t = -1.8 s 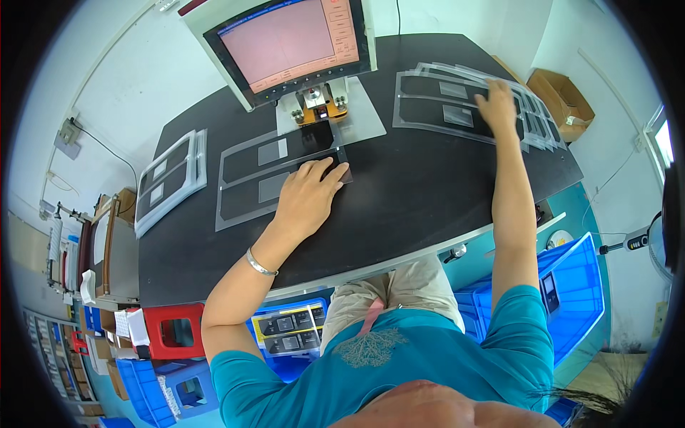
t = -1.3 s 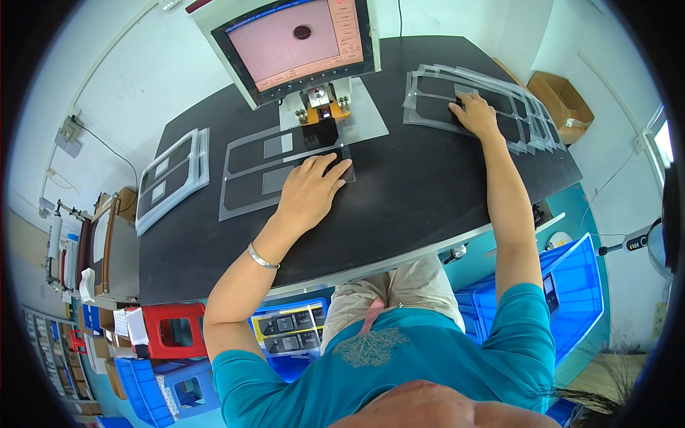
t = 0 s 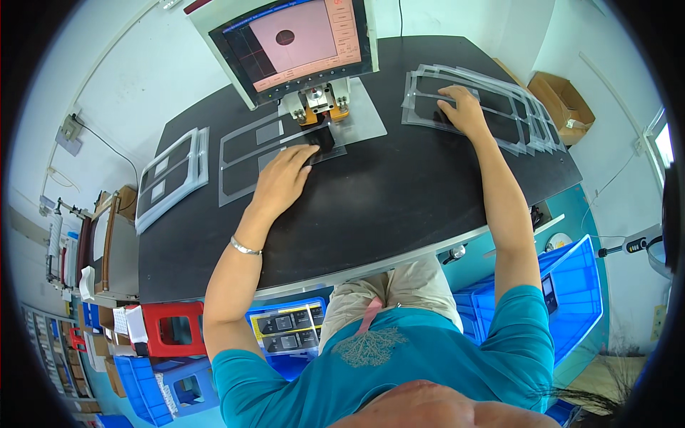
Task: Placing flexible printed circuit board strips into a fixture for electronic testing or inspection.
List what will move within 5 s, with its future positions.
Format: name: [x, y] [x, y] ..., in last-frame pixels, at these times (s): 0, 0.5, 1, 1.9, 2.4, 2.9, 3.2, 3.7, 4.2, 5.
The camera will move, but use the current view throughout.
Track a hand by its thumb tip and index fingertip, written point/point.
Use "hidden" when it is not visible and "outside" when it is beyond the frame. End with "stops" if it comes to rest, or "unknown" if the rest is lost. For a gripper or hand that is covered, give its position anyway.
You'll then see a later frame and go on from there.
black printed film sheet with clear border: [273, 146] [265, 133] [263, 132] [380, 139] [387, 139] [386, 128] [384, 125] [386, 123] [389, 106] [399, 102]
black printed film sheet with clear border: [164, 177] [164, 177] [164, 177] [164, 177] [164, 177] [167, 176] [164, 177] [212, 161] [230, 162] [248, 171]
left hand: [308, 167]/[316, 147] [291, 148]/[304, 131] [291, 145]/[305, 129] [204, 157]/[190, 148] [194, 169]/[183, 168] [199, 165]/[186, 166] [185, 163]/[181, 169] [249, 150]/[256, 139] [282, 158]/[289, 145] [307, 169]/[312, 155]
right hand: [441, 101]/[442, 90] [435, 102]/[435, 90] [416, 108]/[413, 99] [434, 114]/[429, 97] [440, 114]/[436, 98] [438, 111]/[437, 93] [436, 108]/[437, 90] [435, 107]/[437, 90] [440, 98]/[445, 81] [447, 100]/[447, 78]

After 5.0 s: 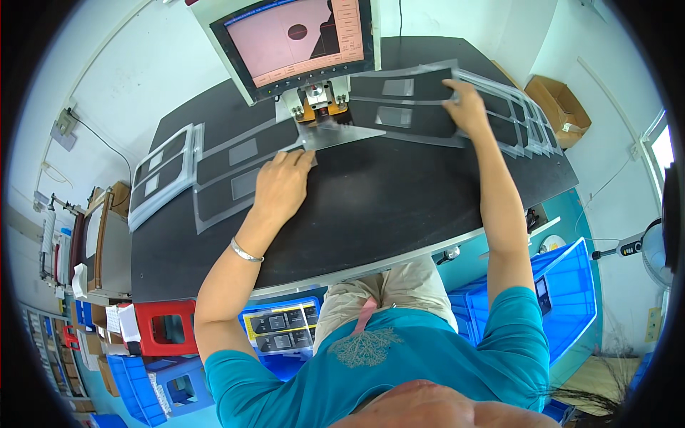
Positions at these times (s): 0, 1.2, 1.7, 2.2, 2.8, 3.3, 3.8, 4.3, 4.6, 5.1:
black printed film sheet with clear border: [399, 102] [459, 103] stops
black printed film sheet with clear border: [246, 168] [264, 155] [269, 145] [266, 141] [262, 131] [264, 134] [379, 142] [381, 139] stops
left hand: [304, 168]/[309, 154] [324, 169]/[331, 150] [321, 162]/[329, 140] [304, 156]/[313, 146] [290, 144]/[307, 127] [294, 149]/[316, 126] [284, 139]/[283, 115] [189, 167]/[176, 166] stops
right hand: [445, 101]/[446, 80] [447, 109]/[455, 100] [449, 108]/[457, 100] [431, 104]/[433, 92] [425, 101]/[425, 91] [391, 116]/[387, 113] [427, 112]/[426, 98] stops

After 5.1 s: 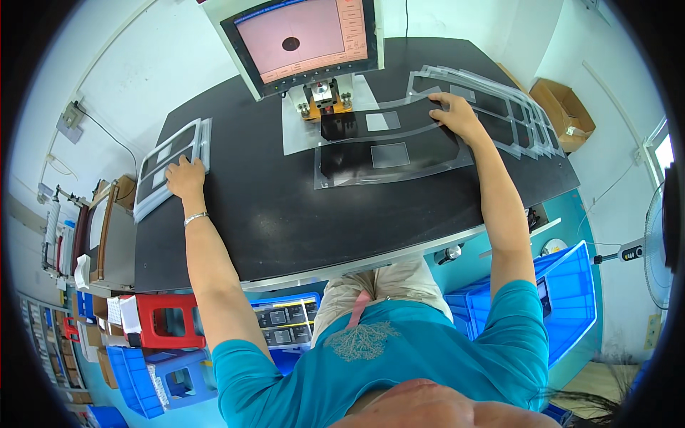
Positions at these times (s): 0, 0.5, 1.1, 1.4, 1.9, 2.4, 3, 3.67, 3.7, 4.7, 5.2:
black printed film sheet with clear border: [387, 137] [386, 123] [386, 122] [393, 110] [392, 105] [435, 96] [449, 98] [464, 102] stops
black printed film sheet with clear border: [165, 164] [163, 163] [197, 153] [235, 156] [234, 158] [267, 162] [279, 157] [272, 140] [272, 141] [269, 127] [265, 126]
left hand: [195, 160]/[181, 157] [188, 154]/[181, 160] [221, 133]/[223, 126] [290, 150]/[291, 144] [289, 152]/[292, 141] [330, 172]/[337, 155] [341, 177]/[347, 158] [332, 154]/[335, 134] [332, 154]/[335, 134] [293, 145]/[306, 129] [288, 143]/[304, 124]
right hand: [432, 113]/[429, 97] [434, 106]/[436, 90] [434, 105]/[437, 90] [440, 101]/[446, 84] [441, 98]/[449, 82] [484, 91]/[490, 71] [440, 111]/[445, 96] [446, 107]/[450, 96] [445, 107]/[450, 96] [439, 106]/[441, 96] [436, 104]/[436, 93]

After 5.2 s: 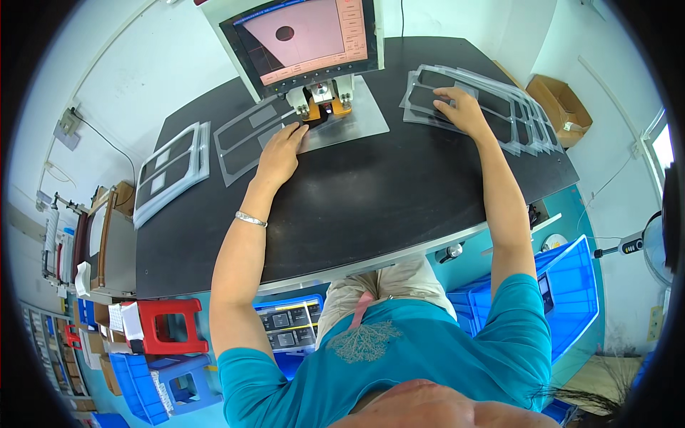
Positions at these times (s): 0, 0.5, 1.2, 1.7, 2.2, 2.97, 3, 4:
black printed film sheet with clear border: [267, 128] [277, 132] [385, 136] [388, 137] [389, 136] [388, 120] [388, 120] [392, 103]
black printed film sheet with clear border: [164, 170] [164, 170] [164, 170] [164, 170] [164, 170] [164, 168] [164, 168] [236, 158]
left hand: [289, 145]/[304, 125] [296, 151]/[316, 132] [195, 161]/[176, 155] [193, 162]/[177, 164] [193, 162]/[179, 163] [184, 160]/[177, 164] [182, 159]/[176, 164] [290, 153]/[288, 143]
right hand: [436, 102]/[435, 92] [397, 117]/[393, 117] [430, 113]/[426, 97] [433, 116]/[428, 100] [432, 112]/[428, 97] [433, 105]/[434, 90] [433, 105]/[434, 90] [439, 90]/[445, 80]

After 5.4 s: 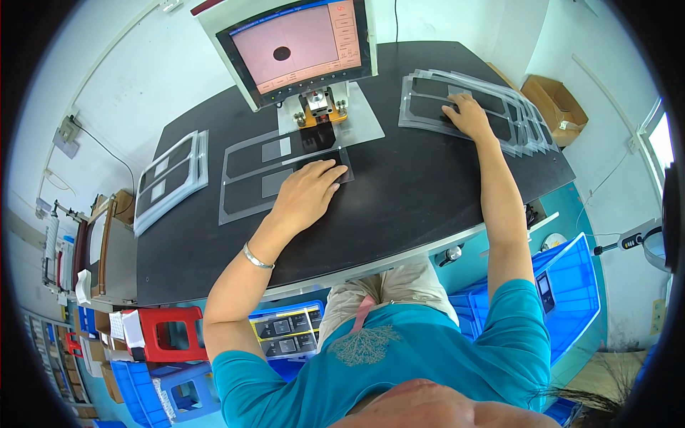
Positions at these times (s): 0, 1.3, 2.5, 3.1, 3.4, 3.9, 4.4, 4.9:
black printed film sheet with clear border: [279, 166] [266, 139] [352, 153] [385, 140] [384, 141] [384, 125] stops
black printed film sheet with clear border: [164, 179] [164, 179] [164, 179] [164, 179] [164, 178] [199, 165] [239, 160] [239, 160]
left hand: [336, 187]/[341, 166] [298, 153]/[307, 139] [366, 192]/[385, 180] [196, 170]/[182, 168] [189, 170]/[181, 172] [229, 153]/[231, 152] [284, 159]/[287, 148] [285, 160]/[289, 147]
right hand: [445, 107]/[451, 97] [426, 104]/[427, 95] [396, 127]/[396, 109] [430, 120]/[427, 103] [428, 119]/[425, 102] [431, 111]/[433, 94] [429, 112]/[430, 95] [431, 108]/[433, 90]

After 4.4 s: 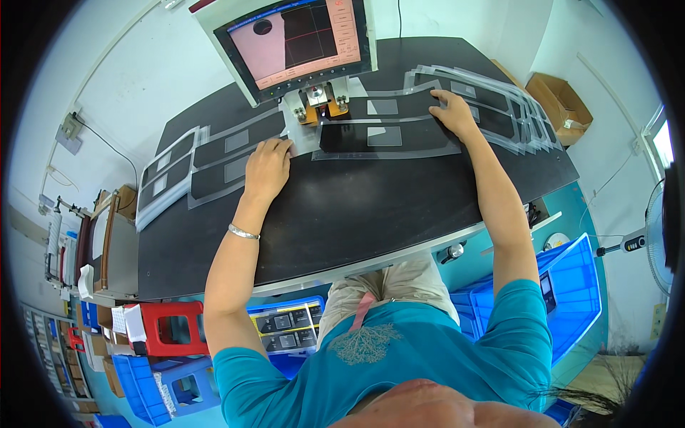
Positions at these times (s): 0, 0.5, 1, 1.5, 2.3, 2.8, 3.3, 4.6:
black printed film sheet with clear border: [384, 121] [386, 117] [389, 103] [388, 104] [443, 98] [456, 100] stops
black printed film sheet with clear border: [237, 155] [237, 155] [236, 155] [237, 153] [276, 159] [270, 149] [269, 144] [263, 128]
left hand: [284, 154]/[288, 144] [285, 155]/[289, 143] [283, 157]/[290, 142] [287, 155]/[291, 141] [332, 174]/[338, 156] [325, 166]/[327, 150] [322, 158]/[325, 138] [284, 147]/[296, 128]
right hand: [430, 108]/[432, 91] [433, 104]/[435, 86] [434, 97]/[442, 80] [430, 101]/[437, 83] [433, 110]/[439, 96] [447, 108]/[455, 98] unknown

